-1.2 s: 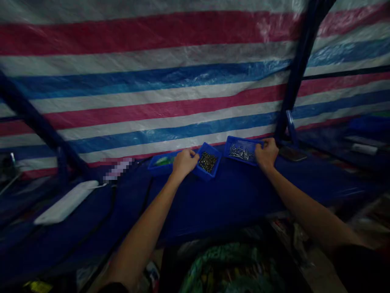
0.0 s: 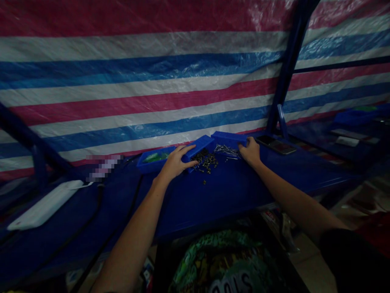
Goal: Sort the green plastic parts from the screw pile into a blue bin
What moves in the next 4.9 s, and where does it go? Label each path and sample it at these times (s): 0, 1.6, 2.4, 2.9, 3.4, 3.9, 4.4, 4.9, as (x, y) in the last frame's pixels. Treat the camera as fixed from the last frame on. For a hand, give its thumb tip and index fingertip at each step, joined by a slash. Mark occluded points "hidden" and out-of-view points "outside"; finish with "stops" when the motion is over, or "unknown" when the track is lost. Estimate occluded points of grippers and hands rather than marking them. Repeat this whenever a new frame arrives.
blue plastic bin: (155, 160) (155, 160) (161, 138) (160, 143) (160, 150) (160, 155) stops
pile of brass screws: (206, 162) (205, 174) stops
pile of silver nails: (227, 151) (231, 160) stops
bunch of bagged green parts: (155, 157) hidden (163, 148) (186, 166) (187, 177) stops
right hand: (239, 144)/(243, 141) (247, 132)/(245, 131) (245, 133)/(247, 131) (243, 134)/(247, 132) (244, 133)/(246, 131) (207, 142)/(211, 141) (210, 150)/(211, 148) (211, 145)/(211, 144)

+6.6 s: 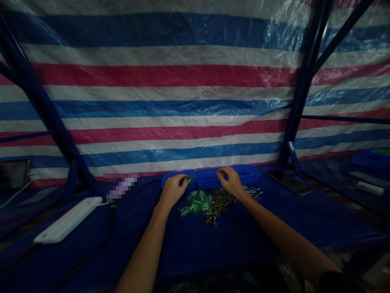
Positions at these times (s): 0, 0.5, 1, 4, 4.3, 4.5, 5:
small bag of green parts: (188, 178) (207, 180) (204, 183) (174, 175) hidden hidden hidden
left hand: (187, 180)/(190, 179) (203, 187)/(209, 181) (203, 183)/(202, 187) (170, 175)/(167, 175) (176, 183)/(173, 184) (183, 197)/(173, 194) (178, 197)/(173, 191)
right hand: (216, 173)/(216, 174) (211, 179)/(213, 171) (209, 186)/(206, 187) unknown

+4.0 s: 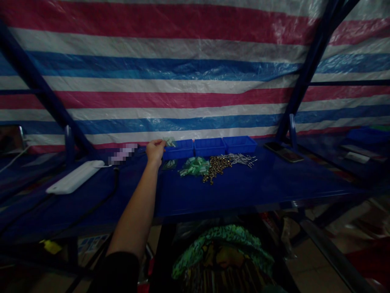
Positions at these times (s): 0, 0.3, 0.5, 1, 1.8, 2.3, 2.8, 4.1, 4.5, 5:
small bag of green parts: (170, 164) (170, 164) hidden hidden hidden (185, 157) (195, 152) hidden hidden hidden
left hand: (166, 142)/(163, 142) (172, 149)/(168, 150) (179, 162)/(170, 160) (175, 163)/(169, 158) unknown

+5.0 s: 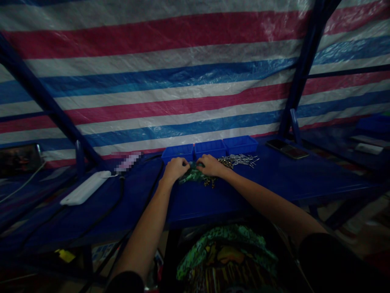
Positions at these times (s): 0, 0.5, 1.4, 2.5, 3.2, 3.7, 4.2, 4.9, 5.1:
small bag of green parts: (193, 166) (192, 166) (196, 154) (183, 137) (177, 154) (177, 154) (177, 154) hidden hidden
small bag of green parts: hidden hidden hidden hidden hidden (197, 167) (194, 159) (197, 149) (193, 151)
left hand: (189, 165)/(189, 166) (190, 168)/(184, 162) (192, 152)/(193, 153) (195, 146)/(194, 141) (197, 155)/(197, 155) (201, 167)/(199, 161) (196, 160)/(197, 157) (193, 156)/(192, 148) (192, 154)/(190, 150)
right hand: (197, 168)/(197, 165) (195, 169)/(197, 166) (200, 154)/(199, 154) (120, 223)/(135, 209) unknown

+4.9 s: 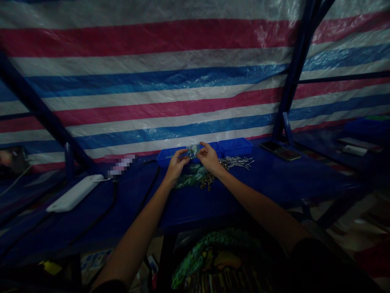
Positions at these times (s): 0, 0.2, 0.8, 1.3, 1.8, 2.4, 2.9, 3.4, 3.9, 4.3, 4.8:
small bag of green parts: (193, 151) (189, 154) (173, 156) (173, 156) (172, 157) (172, 157) hidden hidden hidden hidden hidden
small bag of green parts: hidden hidden hidden hidden hidden (178, 182) (184, 162) (185, 159) (172, 151) (172, 155) (170, 157)
small bag of green parts: hidden hidden hidden hidden hidden hidden hidden hidden hidden (190, 173) (195, 163)
left hand: (189, 158)/(188, 151) (188, 157)/(186, 152) (181, 157)/(174, 147) (180, 156)/(179, 153) (184, 178)/(182, 176) (175, 182)/(175, 182) (181, 160)/(180, 160) (179, 154)/(185, 166) (165, 150)/(166, 150) (173, 158)/(171, 151) (191, 164)/(190, 158)

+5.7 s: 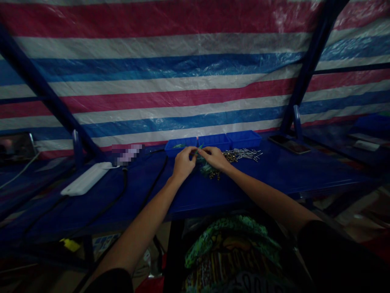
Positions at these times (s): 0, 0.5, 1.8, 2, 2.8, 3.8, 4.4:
small bag of green parts: (197, 153) (202, 139) (195, 147) (189, 148) (193, 147) (183, 145) (183, 145)
left hand: (196, 156)/(198, 148) (203, 158)/(201, 149) (195, 150)/(197, 152) (183, 143)/(191, 152) (194, 152)/(196, 149) (197, 155)/(194, 153) (198, 155)/(197, 153)
right hand: (199, 151)/(199, 155) (208, 139)/(207, 141) (197, 146)/(197, 142) (196, 148)/(192, 145) (195, 142)/(194, 150) (197, 144)/(197, 147) (198, 149)/(196, 151)

